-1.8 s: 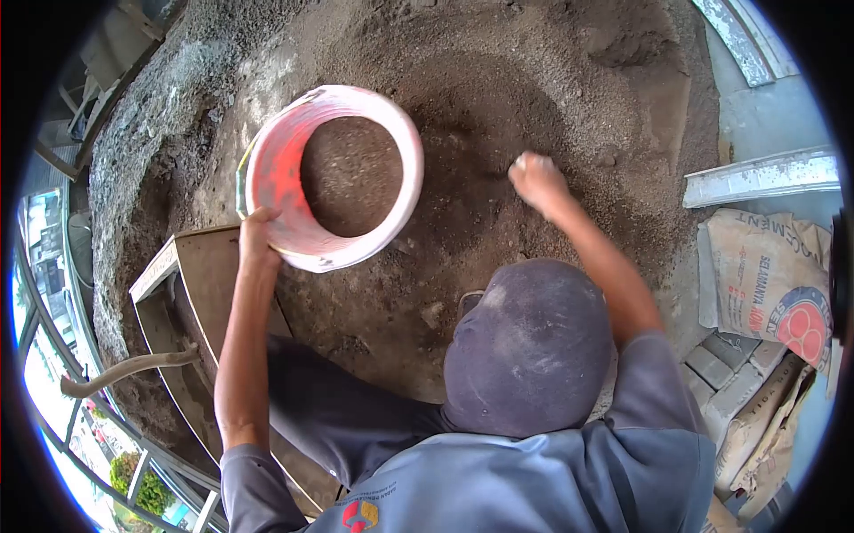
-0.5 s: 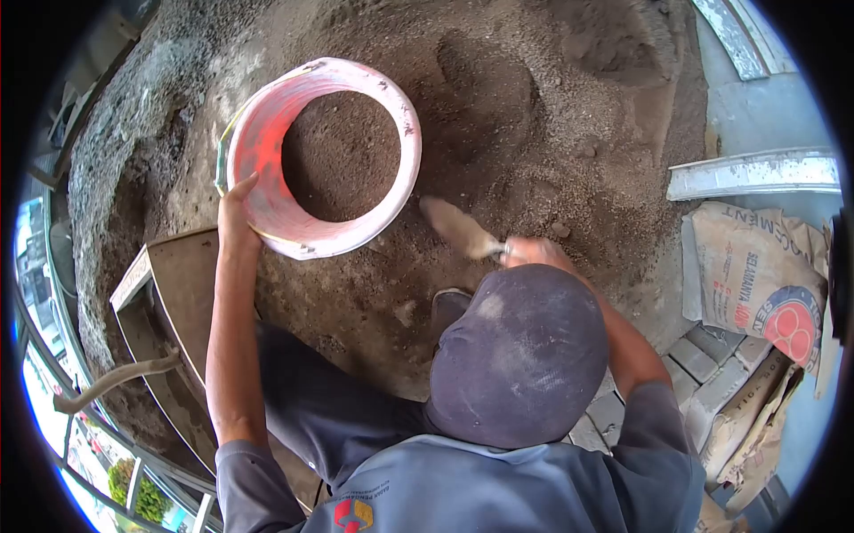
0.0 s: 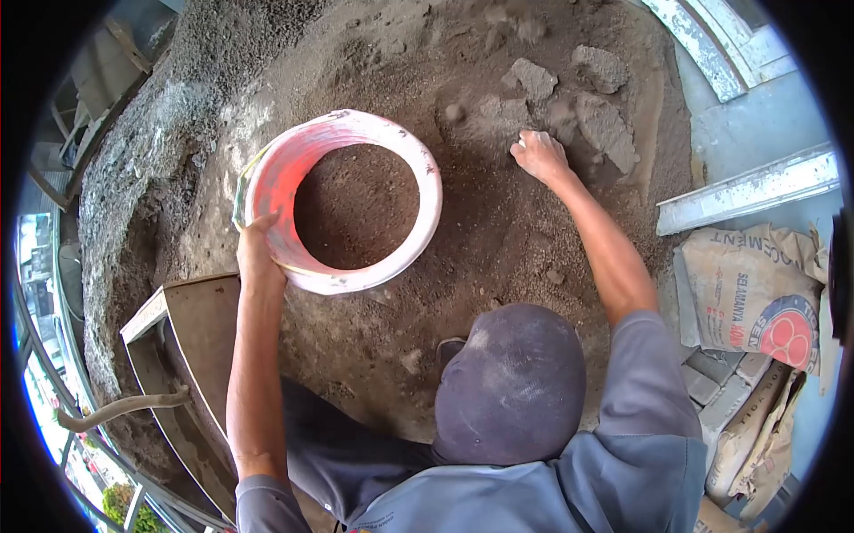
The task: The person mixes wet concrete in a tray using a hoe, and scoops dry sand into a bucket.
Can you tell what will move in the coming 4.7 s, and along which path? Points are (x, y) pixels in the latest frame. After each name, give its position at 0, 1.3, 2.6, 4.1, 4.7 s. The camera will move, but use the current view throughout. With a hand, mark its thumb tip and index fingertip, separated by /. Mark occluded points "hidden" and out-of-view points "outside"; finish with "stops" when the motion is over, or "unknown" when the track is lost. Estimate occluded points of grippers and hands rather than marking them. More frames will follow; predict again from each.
red plastic bucket: (342, 203) (350, 182) (335, 205) (333, 215) (330, 213)
pointed metal trowel: (519, 139) (520, 122) (529, 100) (382, 147) (520, 146)
left hand: (272, 210)/(276, 200) (276, 171)/(281, 165) (260, 200)/(268, 191) (254, 212)/(264, 209) (255, 211)/(266, 207)
right hand: (516, 144)/(523, 138) (518, 127)/(522, 126) (535, 109)/(540, 100) (424, 151)/(426, 134) (507, 145)/(514, 149)

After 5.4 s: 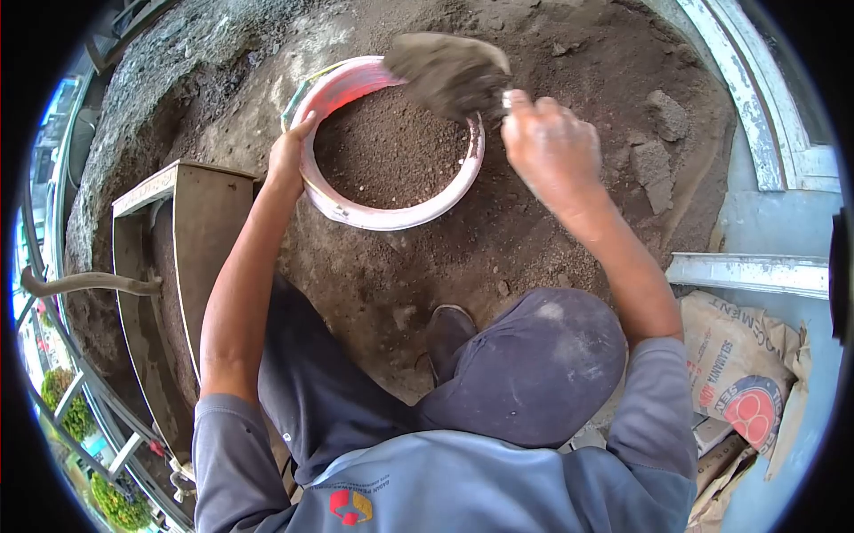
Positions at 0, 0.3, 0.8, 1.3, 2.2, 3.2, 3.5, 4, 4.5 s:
red plastic bucket: (387, 144) (387, 144) (386, 142) (388, 143) (386, 142) (353, 164) (250, 170) outside (141, 475)
pointed metal trowel: (486, 91) (545, 178) (597, 152) (480, 100) (607, 129) (562, 197) (560, 208) (556, 216) (556, 216)
left hand: (312, 114)/(320, 117) (311, 115)/(319, 118) (312, 112)/(316, 116) (295, 107)/(316, 118) (300, 108)/(305, 124) (360, 68)/(368, 83) (310, 98)/(297, 133) unknown
right hand: (520, 116)/(524, 97) (553, 212)/(553, 203) (592, 154)/(596, 156) (506, 132)/(506, 114) (597, 132)/(603, 134) (554, 221)/(571, 211) (567, 284)/(577, 278) (382, 398)/(363, 402) (198, 402)/(203, 414)

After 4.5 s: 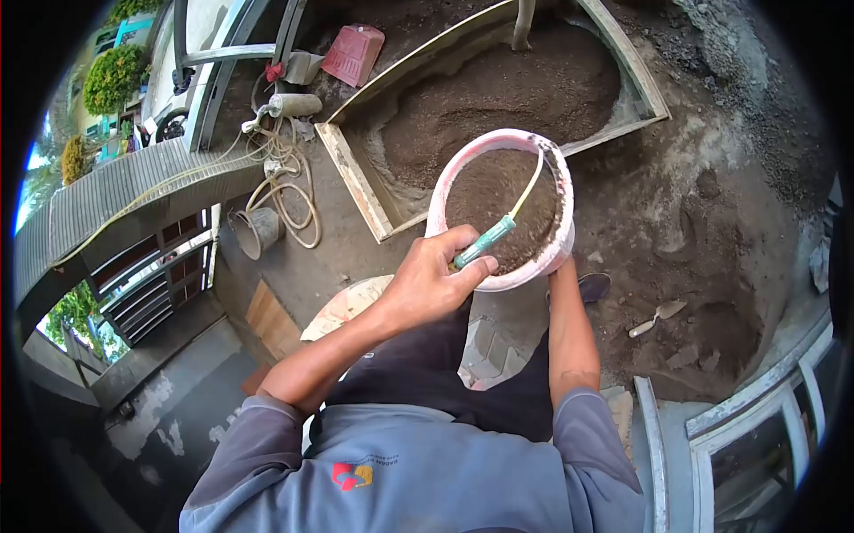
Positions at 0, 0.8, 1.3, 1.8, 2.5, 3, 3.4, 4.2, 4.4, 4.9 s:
red plastic bucket: (502, 209) (438, 159) (402, 128) (560, 153) (694, 254) (688, 232) (685, 238) (695, 296) (694, 298) (697, 285)
pointed metal trowel: (659, 316) (659, 316) (659, 316) (659, 316) (664, 317) (651, 285) (686, 278) (673, 336) (680, 317) (689, 362)
left hand: (488, 264)/(474, 268) (384, 156)/(389, 156) (346, 131)/(349, 139) (507, 138)/(501, 141) (678, 237)/(688, 243) (718, 217)/(722, 210) (715, 227)/(719, 225) (724, 312)/(737, 305) (725, 315)/(737, 308) (728, 293)/(738, 286)
right hand: (554, 206)/(534, 202) (511, 144)/(496, 154) (423, 118)/(451, 114) (630, 193)/(609, 184) (648, 329)/(649, 333) (642, 301)/(643, 300) (685, 296)/(681, 296) (674, 339)/(674, 338) (677, 323)/(677, 321) (680, 357)/(676, 356)

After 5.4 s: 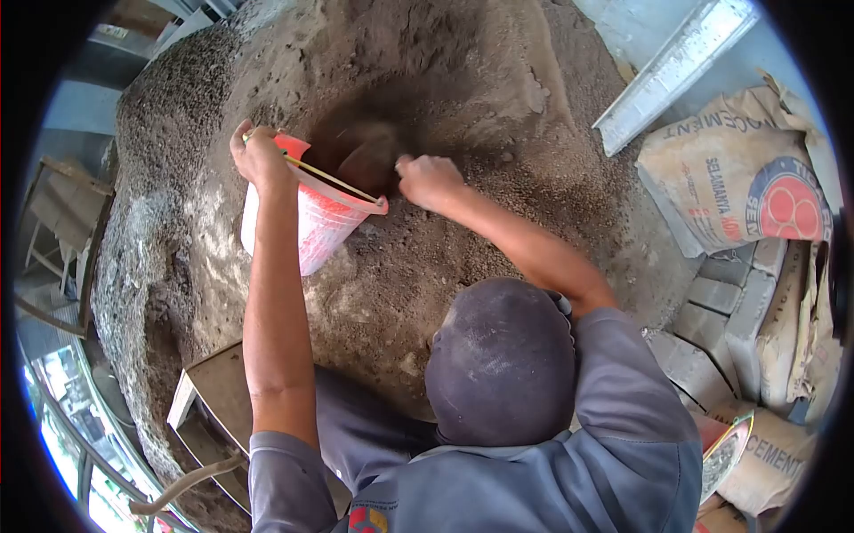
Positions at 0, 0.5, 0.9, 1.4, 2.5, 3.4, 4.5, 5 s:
red plastic bucket: (315, 207) (309, 219) (317, 220) (309, 225) (304, 212) (307, 225) (266, 264) (266, 260)
pointed metal trowel: (387, 163) (547, 133) (389, 166) (559, 179) (448, 113) (414, 177) (367, 182) (277, 203)
left hand: (269, 132)/(250, 119) (265, 149)/(246, 137) (270, 148)/(253, 136) (266, 166)/(250, 144) (258, 148)/(248, 132) (268, 154)/(255, 139) (211, 293)/(196, 282) (208, 284)/(194, 278)
right hand: (412, 177)/(412, 172) (539, 138)/(546, 140) (401, 181)/(407, 177) (548, 191)/(552, 192) (444, 120)/(449, 120) (409, 172)/(421, 172) (363, 176)/(372, 176) (304, 208)/(307, 185)

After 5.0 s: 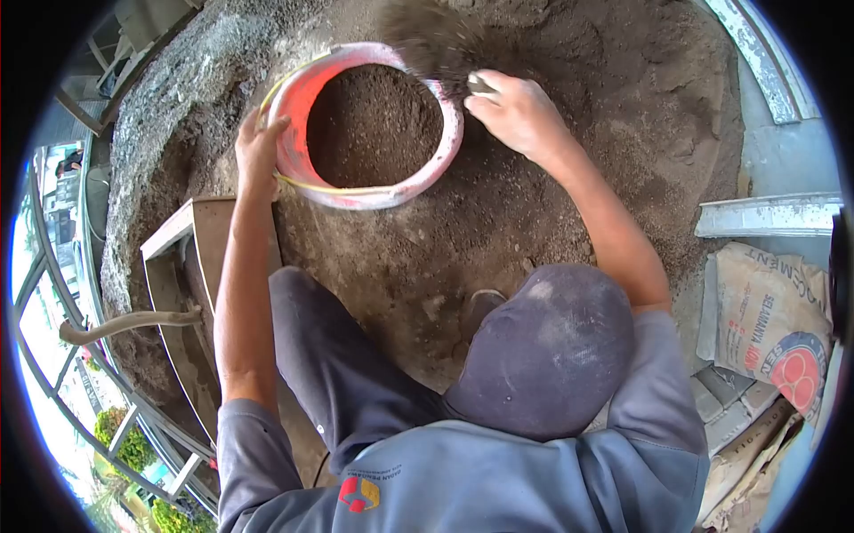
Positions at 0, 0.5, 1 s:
red plastic bucket: (364, 127) (346, 140) (350, 137)
pointed metal trowel: (460, 75) (526, 221) (491, 94)
left hand: (286, 116)/(269, 103) (271, 143)/(264, 136) (274, 144)/(267, 140)
right hand: (469, 99)/(478, 82) (539, 248)/(536, 250) (479, 84)/(484, 91)

